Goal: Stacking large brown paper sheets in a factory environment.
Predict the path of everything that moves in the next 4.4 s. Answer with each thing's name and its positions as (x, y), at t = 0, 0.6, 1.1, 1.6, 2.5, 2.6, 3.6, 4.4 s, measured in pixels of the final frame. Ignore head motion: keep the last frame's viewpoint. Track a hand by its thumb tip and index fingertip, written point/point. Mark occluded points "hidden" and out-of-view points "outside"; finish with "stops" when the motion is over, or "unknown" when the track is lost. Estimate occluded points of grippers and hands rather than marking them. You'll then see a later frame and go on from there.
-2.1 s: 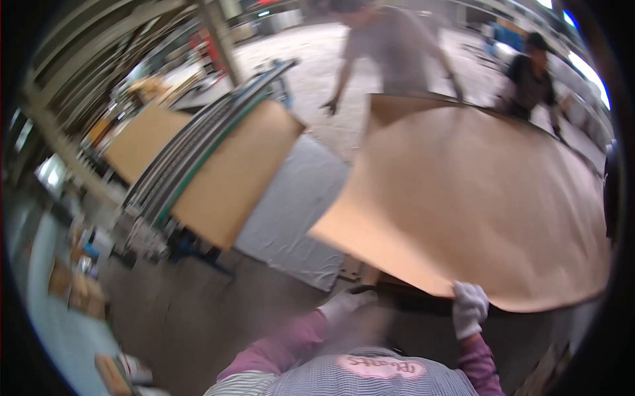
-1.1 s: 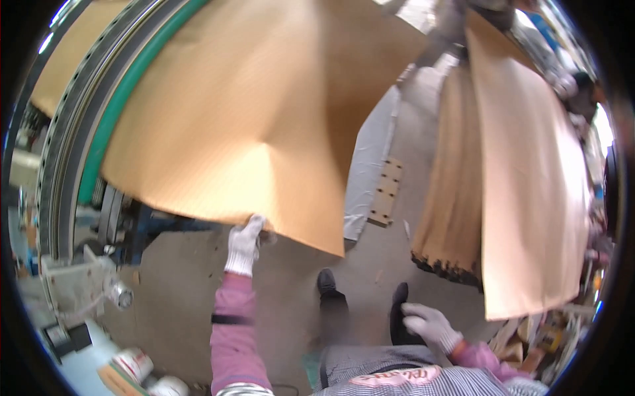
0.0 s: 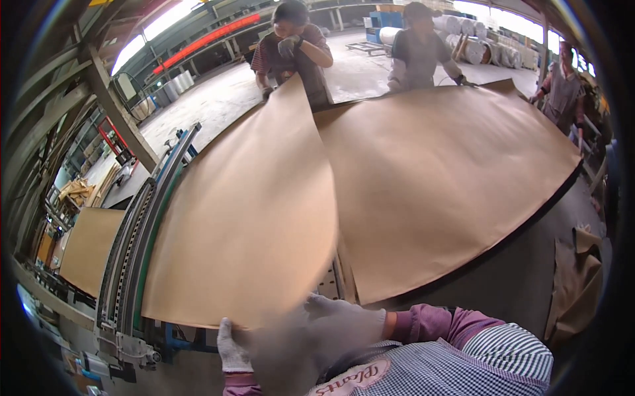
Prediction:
large brown paper sheet: (243, 213) (294, 211) (291, 221) (293, 218) (281, 215) (282, 212) (377, 167) (419, 178)
left hand: (224, 319)/(231, 314) (270, 308)/(291, 302) (281, 299)/(294, 299) (304, 297)/(318, 295) (223, 302)/(229, 300) (215, 302)/(221, 300) (208, 281)/(209, 278) (360, 271)/(364, 267)
right hand: (313, 325)/(303, 304) (375, 282)/(367, 290) (463, 250)/(446, 256) (378, 277)/(369, 276) (395, 248)/(391, 252) (402, 243)/(398, 247) (508, 154)/(510, 168) (459, 239)/(454, 242)

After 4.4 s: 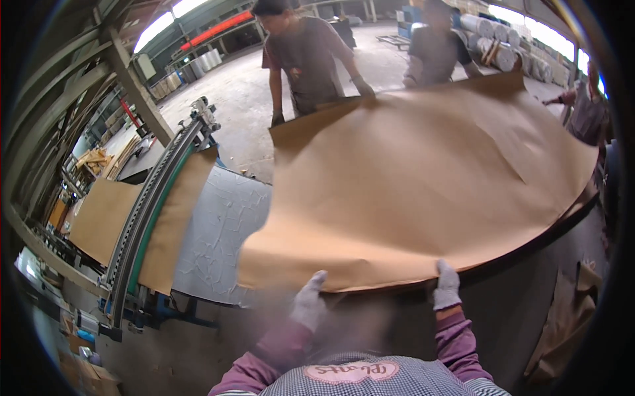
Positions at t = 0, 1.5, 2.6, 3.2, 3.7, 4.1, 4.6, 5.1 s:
large brown paper sheet: (422, 183) (450, 178) stops
large brown paper sheet: (177, 218) (151, 228) (206, 217) (210, 217) (228, 206) (232, 213) (238, 214) (218, 229)
left hand: (323, 274)/(329, 271) (160, 284)/(170, 281) (241, 293)/(252, 292) (208, 278)/(223, 276) (239, 276)/(257, 271) (263, 289)/(283, 290) (261, 283)/(271, 283) (213, 280)/(218, 280)
right hand: (443, 259)/(438, 260) (241, 330)/(245, 327) (279, 323)/(275, 310) (415, 265)/(404, 268) (403, 277)/(384, 268) (352, 287)/(343, 287) (323, 300)/(315, 296) (340, 269)/(336, 273)

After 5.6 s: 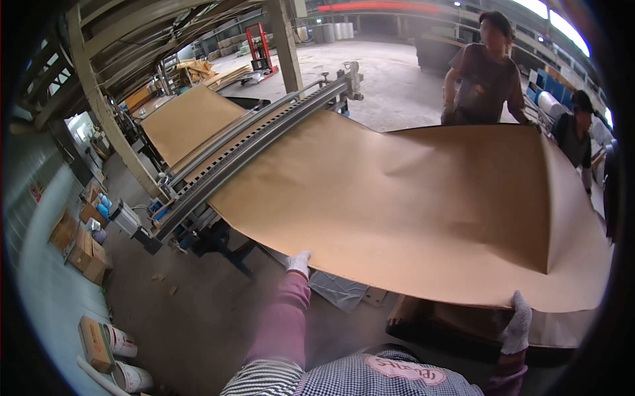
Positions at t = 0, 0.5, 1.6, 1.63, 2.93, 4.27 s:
large brown paper sheet: (427, 213) (463, 219) (501, 257) (502, 253) (534, 252) (534, 252)
large brown paper sheet: hidden hidden (299, 182) (299, 182) (322, 192) (396, 199)
left hand: (307, 252)/(300, 254) (315, 243)/(313, 242) (378, 299)/(381, 301) (371, 299)/(375, 301) (236, 207)/(253, 204) (397, 300)/(406, 305)
right hand: (516, 297)/(512, 294) (515, 314)/(534, 296) (509, 341)/(505, 340) (509, 343)/(504, 343) (334, 313)/(339, 304) (465, 325)/(449, 321)

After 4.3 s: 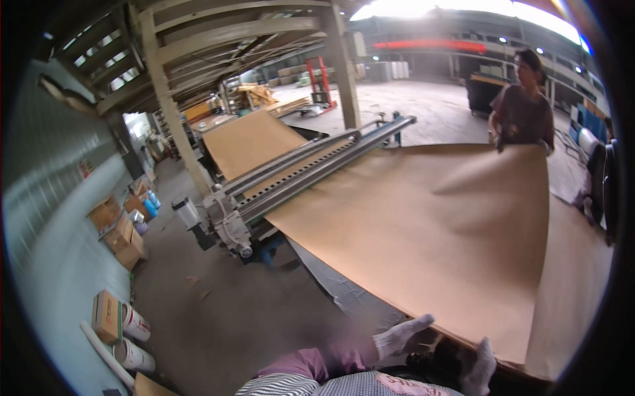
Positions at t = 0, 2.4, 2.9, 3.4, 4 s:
large brown paper sheet: (437, 228) (472, 222) (561, 259) (573, 264) (541, 276)
left hand: (427, 315)/(434, 323) (348, 236)/(346, 236) (346, 239)/(348, 239) (464, 308)/(466, 311) (425, 308)/(421, 309)

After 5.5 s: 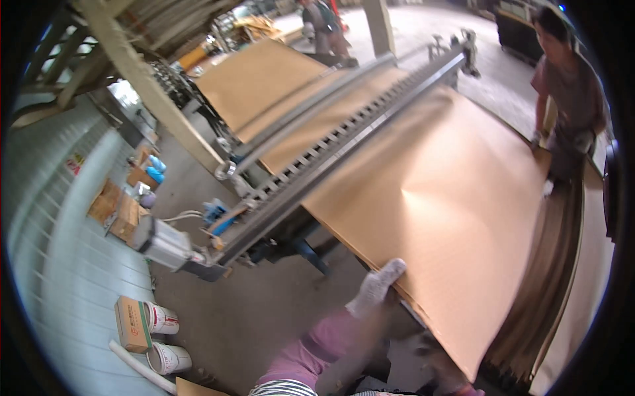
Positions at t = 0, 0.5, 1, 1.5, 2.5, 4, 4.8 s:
large brown paper sheet: (437, 213) (491, 205) (554, 255) (580, 242) (573, 275) (603, 240) (590, 275)
left hand: (400, 263)/(406, 261) (462, 302)/(469, 300) (521, 341)/(523, 342) (539, 325)/(537, 315) unknown
right hand: (468, 391)/(469, 378) (538, 333)/(543, 312) unknown

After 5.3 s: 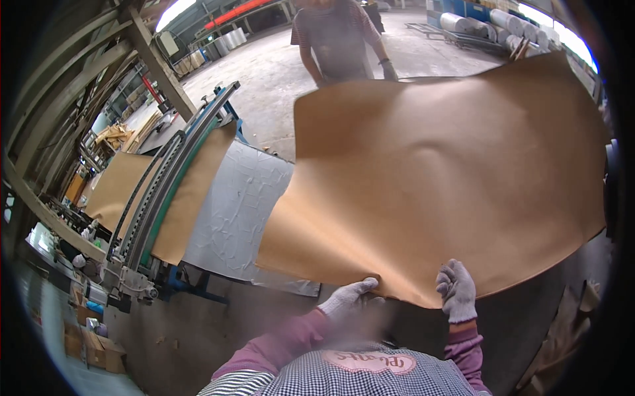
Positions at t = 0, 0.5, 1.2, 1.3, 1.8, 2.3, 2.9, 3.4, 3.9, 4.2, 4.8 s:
large brown paper sheet: (442, 178) (406, 197) (426, 160) stops
large brown paper sheet: (193, 193) (193, 193) (185, 230) (187, 223) (190, 203) (204, 201) (272, 190) (337, 186) (339, 176) (396, 180) (331, 180)
left hand: (370, 281)/(374, 284) (272, 301)/(275, 305) (207, 282)/(203, 272) (204, 274)/(202, 264) (192, 247)/(202, 245) (203, 255)/(214, 253) (220, 244)/(231, 244) (263, 250)/(280, 244) (331, 274)/(351, 281) (266, 254)/(276, 266) (323, 269)/(339, 271)
right hand: (461, 261)/(457, 263) (456, 263)/(465, 250) (248, 306)/(255, 306) (234, 303)/(242, 301) (217, 254)/(215, 251) (247, 256)/(245, 251) (335, 265)/(330, 262) (357, 300)/(359, 269) (410, 274)/(396, 274) (454, 259)/(441, 258) (406, 264)/(401, 262)

